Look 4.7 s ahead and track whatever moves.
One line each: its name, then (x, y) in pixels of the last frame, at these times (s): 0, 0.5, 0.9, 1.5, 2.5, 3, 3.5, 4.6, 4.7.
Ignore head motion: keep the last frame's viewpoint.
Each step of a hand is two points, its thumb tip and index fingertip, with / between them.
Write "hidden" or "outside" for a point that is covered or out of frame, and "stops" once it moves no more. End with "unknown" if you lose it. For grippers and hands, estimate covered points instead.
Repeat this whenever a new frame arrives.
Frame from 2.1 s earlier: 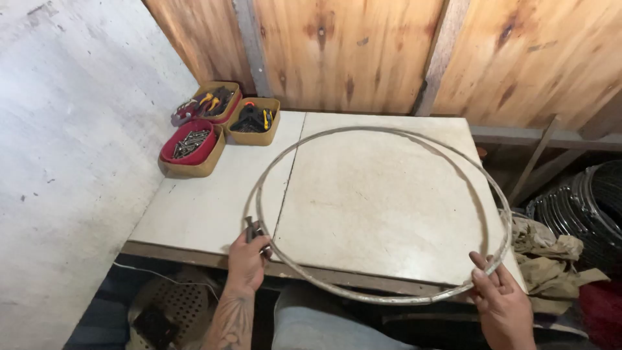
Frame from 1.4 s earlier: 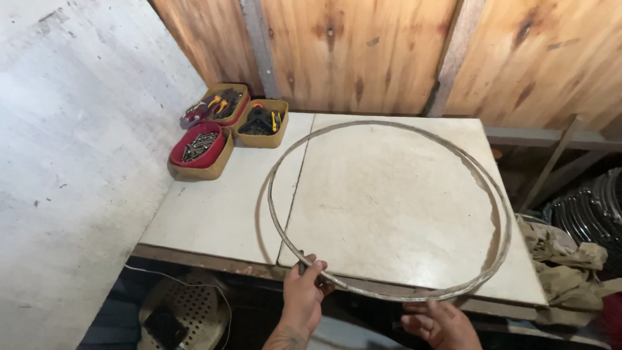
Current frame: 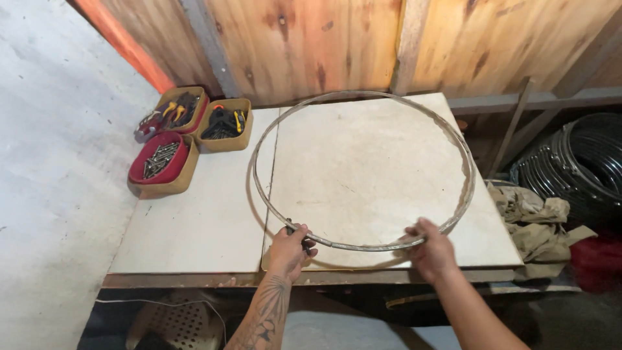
large metal hoop: (363, 170) (369, 171) (365, 172) (372, 174) (393, 187) (415, 174) (437, 161) (392, 177) (392, 177)
small dark metal pliers: (294, 229) (287, 250) (306, 267) (286, 224) (192, 201) (194, 250) (231, 244) (282, 244) (282, 248)
nested red and tan tubs of bolts: (162, 163) (162, 163) (162, 163) (162, 163) (170, 183) (191, 222) (245, 216) (310, 205) (310, 205)
left hand: (305, 227)/(302, 229) (301, 264)/(296, 257) (318, 279)/(314, 282) (294, 224)/(288, 242) (196, 201)/(190, 206) (207, 247)/(195, 267) (241, 247)/(236, 240) (289, 245)/(297, 253) (290, 251)/(294, 262)
right hand: (420, 218)/(414, 222) (372, 254)/(372, 253) (393, 244)/(397, 253) (444, 209)/(456, 201) (477, 246)/(479, 224) unknown

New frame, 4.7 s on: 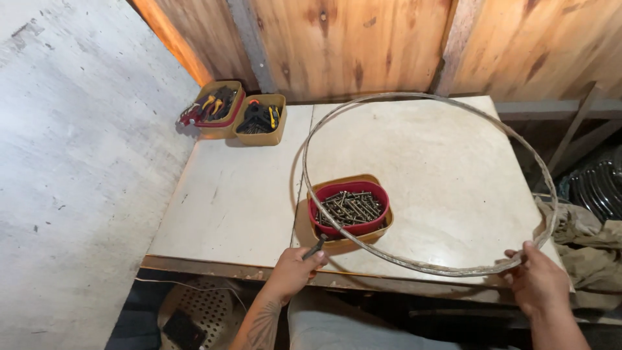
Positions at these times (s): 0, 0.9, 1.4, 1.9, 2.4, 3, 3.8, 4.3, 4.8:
large metal hoop: (431, 183) (498, 135) (512, 86) (510, 78) (503, 77) (497, 76) (492, 78) (499, 78) (493, 75)
small dark metal pliers: (314, 249) (330, 256) (365, 249) (375, 244) (378, 244) (378, 242) (378, 246) (377, 249) (376, 256)
left hand: (322, 253)/(325, 265) (340, 261)/(338, 272) (361, 266)/(375, 264) (372, 261)/(382, 259) (375, 265)/(375, 264) (378, 265)/(375, 262) (381, 265)/(373, 262) (381, 265)/(378, 269) (374, 275)/(386, 271)
right hand: (527, 242)/(520, 249) outside outside outside outside outside outside outside outside

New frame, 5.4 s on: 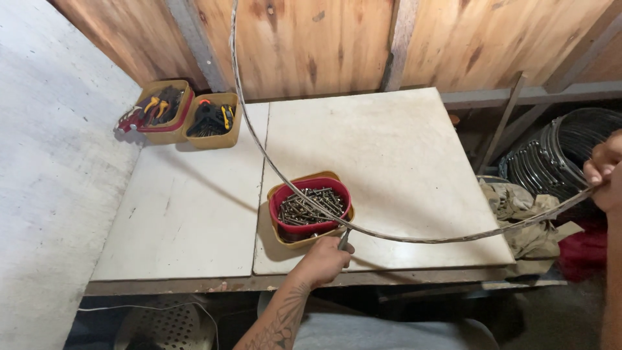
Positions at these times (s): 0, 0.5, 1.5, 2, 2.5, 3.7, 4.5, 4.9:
large metal hoop: (435, 63) (436, 61) (445, 70) (449, 68) (446, 67) (447, 60) stops
left hand: (344, 259)/(352, 257) (348, 253)/(344, 257) (341, 266)/(350, 262) (347, 264)/(344, 266) (340, 263)/(340, 262) (342, 268)/(355, 264) (354, 258)/(351, 259) (356, 257)/(351, 257)
right hand: (620, 144)/outside (600, 149)/(616, 159) (601, 143)/(617, 138) (606, 147)/(619, 140) (604, 145)/(621, 143) outside outside/(617, 139) outside/(617, 143)

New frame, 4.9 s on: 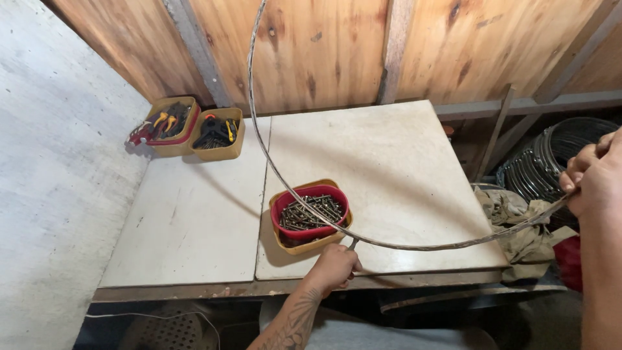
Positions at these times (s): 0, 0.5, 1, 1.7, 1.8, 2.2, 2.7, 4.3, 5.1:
large metal hoop: (441, 76) (448, 83) (451, 85) (454, 87) (454, 87) (453, 86) (453, 83) hidden (419, 77)
small dark metal pliers: (352, 247) (351, 252) (349, 253) (355, 253) (356, 253) (358, 248) (358, 248) (329, 252) (338, 251)
left hand: (357, 263)/(353, 263) (351, 265)/(343, 270) (348, 268)/(360, 269) (362, 271)/(351, 271) (363, 271)/(352, 269) (362, 257)/(363, 270) (359, 259)/(363, 272) (335, 264)/(341, 264) (347, 267)/(339, 269)
right hand: (605, 133)/(600, 148) (619, 123)/(588, 146) (616, 135)/(588, 155) outside/(593, 156) outside/(595, 156) (621, 136)/(594, 154) outside/(598, 154) unknown

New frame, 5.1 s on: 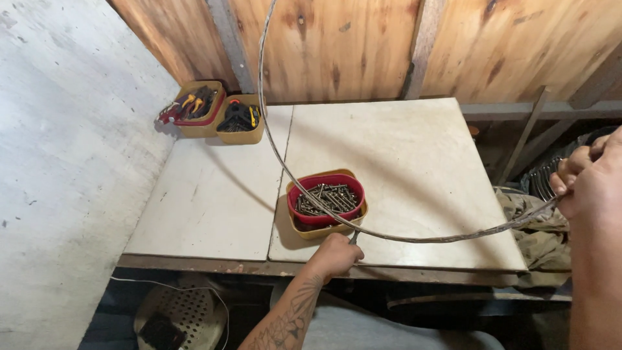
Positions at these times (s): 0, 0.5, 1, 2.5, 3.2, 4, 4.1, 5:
large metal hoop: (451, 70) (448, 70) (445, 89) (457, 81) (442, 107) (451, 101) stops
small dark metal pliers: (353, 240) (353, 243) (352, 248) (359, 245) (356, 251) stops
left hand: (361, 256)/(353, 258) (356, 256)/(351, 262) (351, 257)/(342, 261) (359, 258)/(365, 269) (356, 263)/(345, 266) (366, 269)/(353, 267) (367, 268)/(357, 268) (361, 265)/(356, 273)
right hand: (616, 133)/(595, 152) (617, 131)/(591, 153) (611, 135)/(578, 155) outside/(597, 162) (599, 154)/(572, 175) (612, 160)/(577, 178) (613, 159)/(578, 178) (615, 154)/(579, 174)

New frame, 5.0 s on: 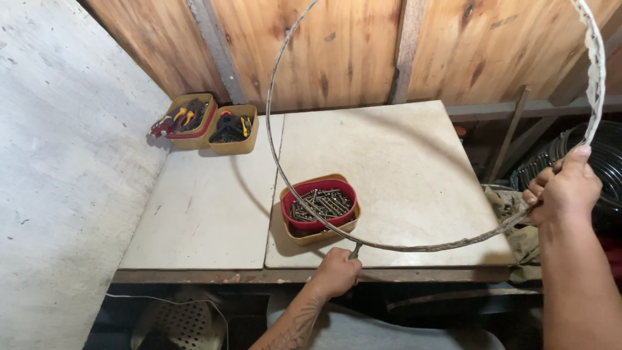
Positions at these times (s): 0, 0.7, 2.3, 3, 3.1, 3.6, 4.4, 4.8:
large metal hoop: (434, 102) (436, 110) hidden (416, 82) (415, 81) (415, 85) (416, 98) (438, 96)
small dark metal pliers: (355, 253) (353, 255) (343, 253) (345, 247) (345, 244) (347, 248) (342, 252) (337, 248)
left hand: (356, 268)/(352, 275) (357, 267)/(345, 272) (345, 269)/(355, 269) (351, 265)/(341, 265) (353, 265)/(346, 264) (351, 263)/(345, 270) (343, 264)/(335, 267) (342, 261)/(332, 268)
right hand: (590, 148)/(559, 168) (581, 158)/(553, 177) unknown

